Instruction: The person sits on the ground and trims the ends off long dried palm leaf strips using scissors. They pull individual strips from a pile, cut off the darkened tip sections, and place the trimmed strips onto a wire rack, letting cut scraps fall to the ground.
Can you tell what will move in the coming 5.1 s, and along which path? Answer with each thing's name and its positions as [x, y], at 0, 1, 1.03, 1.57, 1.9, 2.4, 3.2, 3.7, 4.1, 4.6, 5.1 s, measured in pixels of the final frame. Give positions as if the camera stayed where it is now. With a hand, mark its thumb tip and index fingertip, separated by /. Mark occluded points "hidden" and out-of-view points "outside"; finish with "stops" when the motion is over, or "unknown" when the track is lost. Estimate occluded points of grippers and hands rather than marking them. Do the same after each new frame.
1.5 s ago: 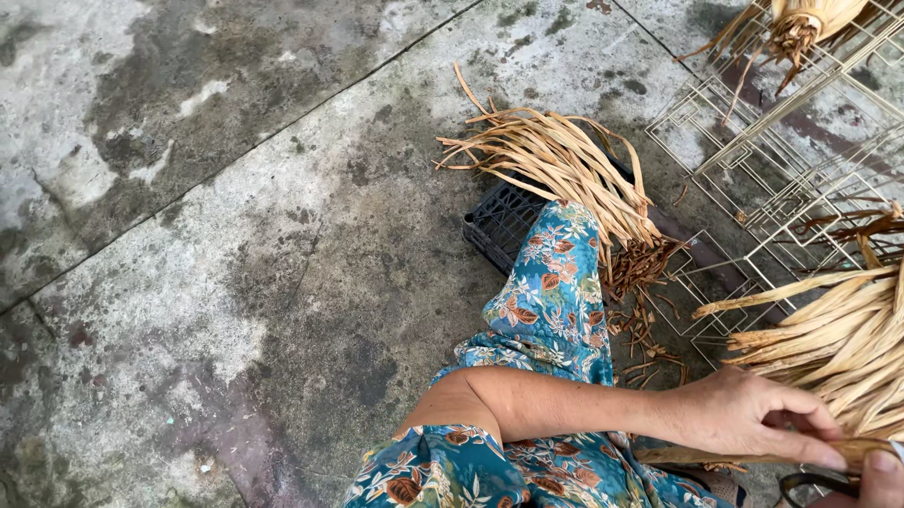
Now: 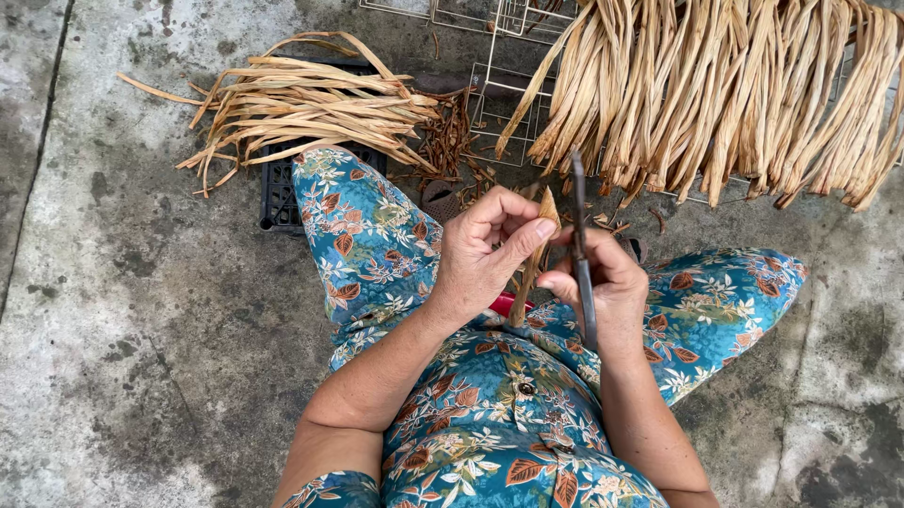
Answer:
large dark metal scissors: [581, 254] [791, 314] [762, 314] [649, 273] [620, 250] [542, 264] [556, 211] [597, 204] [582, 200] stops
long dried leaf strip: [534, 261] [526, 239] [522, 239] [449, 259] [482, 237] [465, 228] [508, 158] [201, 52] hidden hidden hidden
long dried leaf strip: [544, 71] [544, 71] [544, 71] [544, 71] [544, 71] [544, 71] [544, 71] [544, 71] [544, 71] [527, 38] outside
left hand: [546, 227]/[539, 220] [388, 142]/[403, 127] [383, 141]/[397, 124] [471, 202]/[489, 185] [507, 236]/[525, 222] [459, 190]/[480, 206] [530, 244]/[534, 239] [288, 65]/[295, 75] [511, 126]/[492, 103] [461, 133]/[463, 137] [183, 118]/[190, 107]
right hand: [538, 282]/[560, 238] [746, 347]/[734, 325] [722, 343]/[712, 323] [616, 289]/[628, 240] [590, 277]/[597, 235] [515, 304]/[522, 264] [532, 229]/[542, 198] [572, 216]/[583, 199] [560, 207]/[569, 191] stops

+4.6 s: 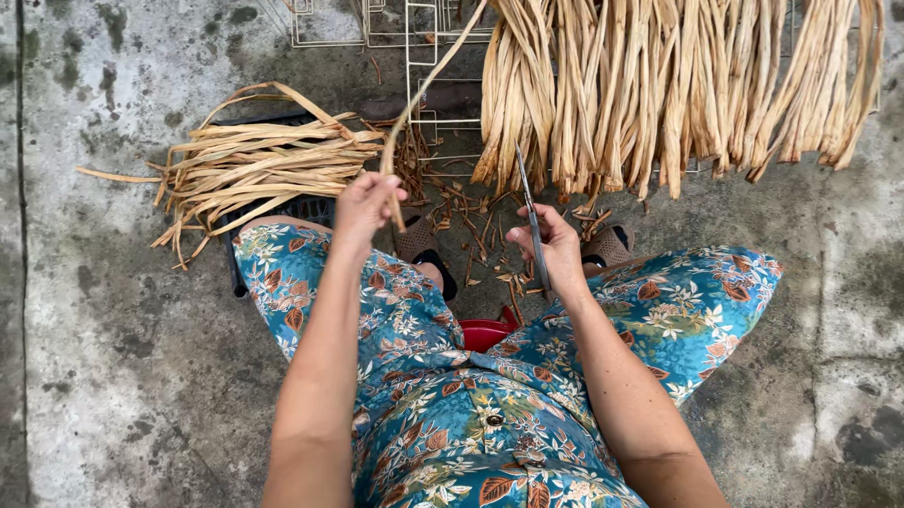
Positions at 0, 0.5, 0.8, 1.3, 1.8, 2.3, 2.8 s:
large dark metal scissors: [531, 219] [536, 220] [534, 230] [597, 260] [604, 245] [537, 303] [521, 309]
long dried leaf strip: [429, 79] [195, 120] [254, 191] [453, 255] [502, 303] [488, 288] [469, 275]
left hand: [397, 177]/[400, 181] [72, 272]/[80, 256] [151, 243]/[138, 204] [468, 258]/[484, 259] [497, 320]/[478, 287] [482, 290]/[484, 277] [471, 283]/[471, 261]
right hand: [512, 229]/[519, 211] [518, 233]/[523, 215] [512, 238]/[520, 215] [526, 288]/[562, 240] [522, 286]/[555, 240] [494, 345]/[515, 262] [485, 351]/[513, 267]

